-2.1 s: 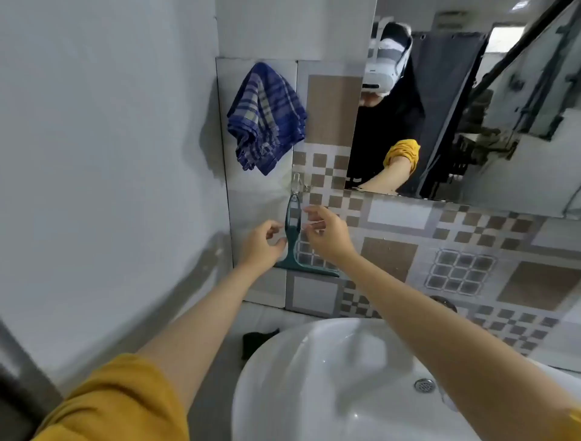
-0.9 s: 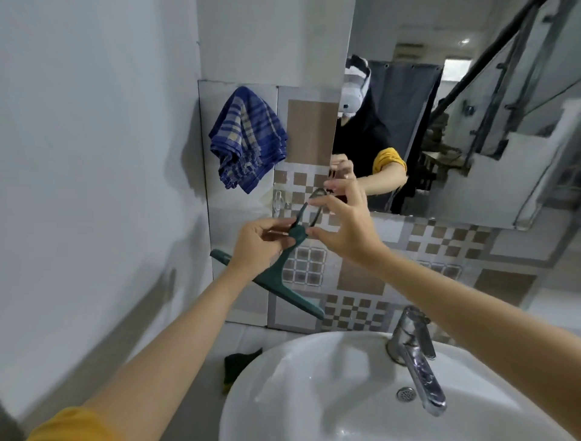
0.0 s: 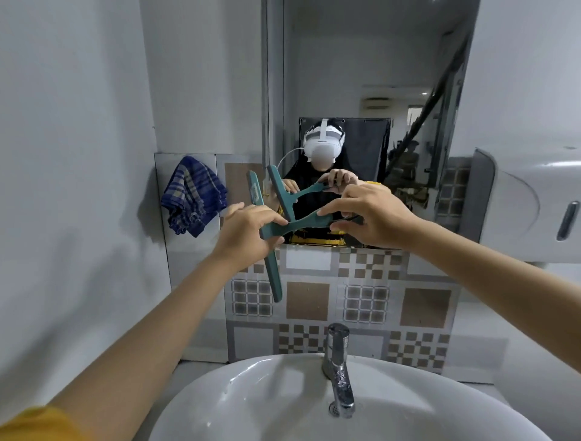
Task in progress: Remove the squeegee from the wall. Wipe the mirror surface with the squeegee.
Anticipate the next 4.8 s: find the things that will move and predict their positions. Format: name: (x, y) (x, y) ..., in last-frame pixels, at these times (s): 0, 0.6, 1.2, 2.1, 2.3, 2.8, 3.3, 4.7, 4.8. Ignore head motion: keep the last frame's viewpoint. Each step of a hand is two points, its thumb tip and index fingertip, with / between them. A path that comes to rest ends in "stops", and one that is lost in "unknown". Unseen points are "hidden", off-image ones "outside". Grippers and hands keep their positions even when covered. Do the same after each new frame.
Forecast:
teal squeegee: (281, 229) (312, 160) outside outside outside outside outside (391, 44) (378, 52)
left hand: (281, 239)/(281, 222) (310, 171)/(308, 150) (272, 142)/(257, 88) (270, 145)/(263, 91) (269, 145)/(263, 91) (269, 146)/(263, 92) (267, 149)/(262, 94) (266, 142)/(261, 95) (267, 143)/(261, 95)
right hand: (331, 226)/(320, 210) (347, 167)/(342, 149) outside outside outside outside outside (399, 57)/(401, 66) (384, 66)/(384, 74)

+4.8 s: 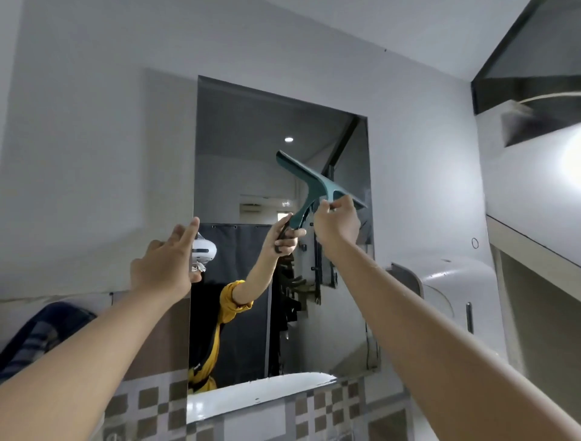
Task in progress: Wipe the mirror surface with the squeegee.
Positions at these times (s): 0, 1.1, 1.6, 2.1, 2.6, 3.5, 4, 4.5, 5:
teal squeegee: (327, 189) (255, 203) (279, 204) (316, 213) (351, 222) (322, 250) (273, 261) (256, 276) (267, 274)
left hand: (197, 270)/(193, 216) (204, 304)/(190, 238) (204, 305)/(188, 240) (204, 309)/(189, 243) (204, 308)/(190, 242) (202, 306)/(190, 242) (198, 347)/(192, 282) (191, 359)/(187, 294) (192, 360)/(185, 299)
right hand: (329, 199)/(329, 206) (255, 231)/(262, 228) (296, 229)/(301, 219) (338, 236)/(339, 226) (372, 246)/(375, 241) (320, 261)/(324, 267) (259, 276)/(267, 279) (248, 310)/(257, 308) (275, 312)/(285, 302)

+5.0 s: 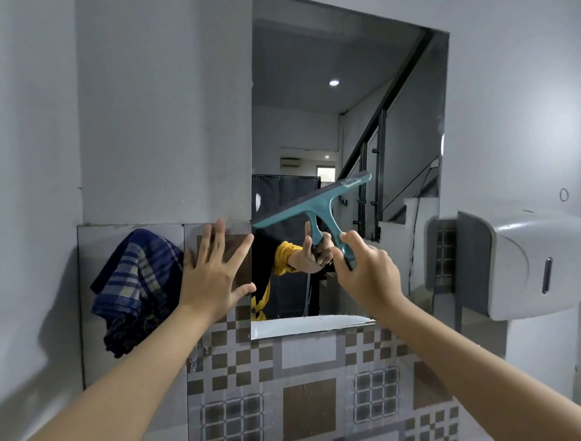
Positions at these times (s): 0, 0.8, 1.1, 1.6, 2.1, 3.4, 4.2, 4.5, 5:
teal squeegee: (326, 214) (402, 229) (437, 246) (424, 233) (417, 249) (322, 280) (333, 281) (360, 288) (414, 298)
left hand: (254, 289)/(247, 234) (252, 287)/(245, 234) (252, 287)/(247, 235) (255, 289)/(249, 235) (254, 287)/(247, 235) (252, 309)/(245, 264) (253, 322)/(245, 271) stops
right hand: (334, 251)/(343, 242) (427, 260)/(429, 246) (459, 278)/(465, 269) (440, 259)/(446, 253) (424, 279)/(431, 281) (307, 300)/(316, 304) (344, 324)/(354, 312) (379, 327)/(386, 312) (441, 336)/(446, 323)

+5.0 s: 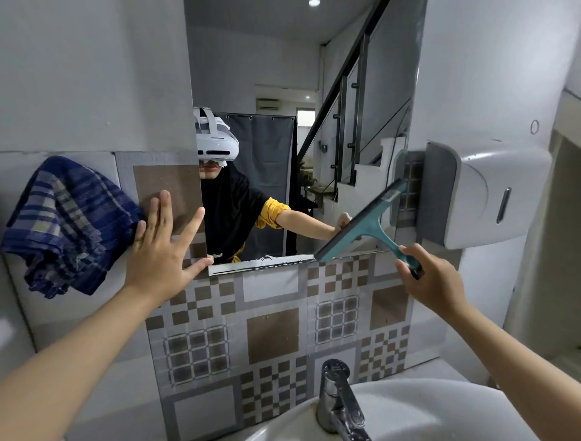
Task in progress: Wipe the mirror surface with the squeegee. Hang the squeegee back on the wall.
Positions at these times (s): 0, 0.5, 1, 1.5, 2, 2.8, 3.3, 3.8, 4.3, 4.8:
teal squeegee: (376, 231) (381, 243) (358, 254) (314, 260) (262, 279) (264, 305) (243, 310) (238, 366) (156, 440) outside
left hand: (210, 258)/(197, 207) (208, 260)/(196, 207) (211, 259)/(199, 208) (207, 270)/(198, 207) (196, 272)/(189, 209) (189, 277)/(185, 213) (242, 281)/(247, 241) (253, 353)/(273, 347) (183, 387)/(183, 372) (134, 411)/(133, 383)
right hand: (398, 264)/(403, 253) (390, 274)/(397, 275) (360, 271)/(361, 278) (316, 279)/(317, 285) (256, 301)/(261, 305) (268, 336)/(276, 338) (274, 347)/(280, 330) (295, 359)/(284, 335) (204, 332)/(226, 259) (141, 344)/(159, 297)

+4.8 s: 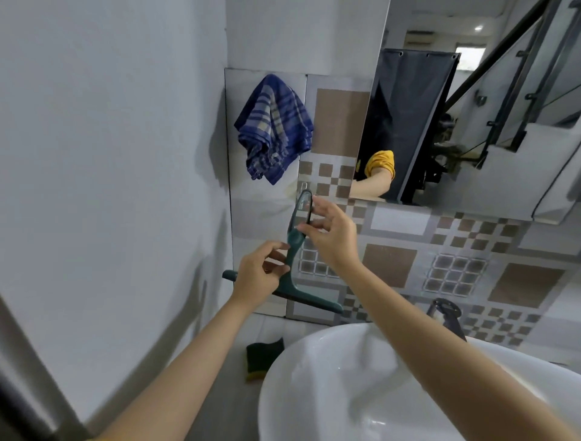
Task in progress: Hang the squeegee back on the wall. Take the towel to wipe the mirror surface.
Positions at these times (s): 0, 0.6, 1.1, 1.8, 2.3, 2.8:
teal squeegee: (287, 273) (286, 282) (289, 272) (294, 248) stops
blue plaid towel: (273, 128) (273, 128) (273, 128) (273, 128) (266, 138) (265, 122)
left hand: (288, 267)/(290, 250) (285, 279)/(289, 262) (289, 269)/(292, 252) (253, 117)/(253, 115) (262, 75)/(270, 74) (263, 46)/(275, 34)
right hand: (300, 226)/(314, 199) (295, 244)/(304, 218) (297, 235)/(306, 211) (301, 121)/(304, 104) (279, 97)/(279, 85) (274, 73)/(271, 47)

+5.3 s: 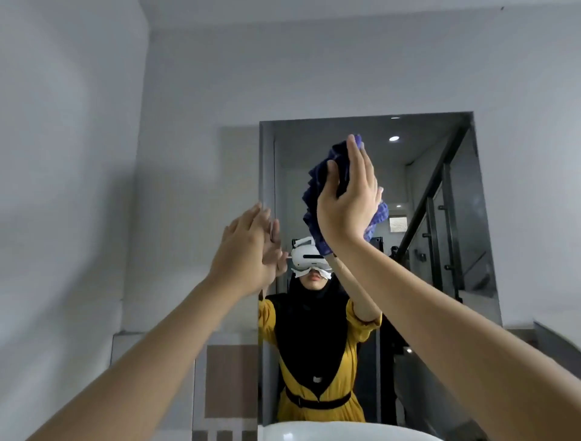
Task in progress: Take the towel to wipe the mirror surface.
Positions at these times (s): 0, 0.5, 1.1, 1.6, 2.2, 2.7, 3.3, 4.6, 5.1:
blue plaid towel: (340, 195) (291, 150) (359, 149) (463, 157) (340, 178) (290, 183) (374, 196) (308, 238) (329, 255)
left hand: (283, 250)/(271, 205) (271, 285)/(256, 220) (271, 295)/(259, 223) (277, 286)/(257, 223) (278, 311)/(260, 243) (276, 320)/(257, 246) (273, 329)/(261, 259) (267, 388)/(256, 307) (267, 348)/(255, 310)
right hand: (334, 164)/(348, 140) (246, 145)/(256, 130) (311, 148)/(325, 113) (417, 141)/(441, 113) (296, 165)/(315, 152) (250, 181)/(256, 162) (331, 200)/(336, 173) (268, 232)/(279, 208) (289, 273)/(286, 243)

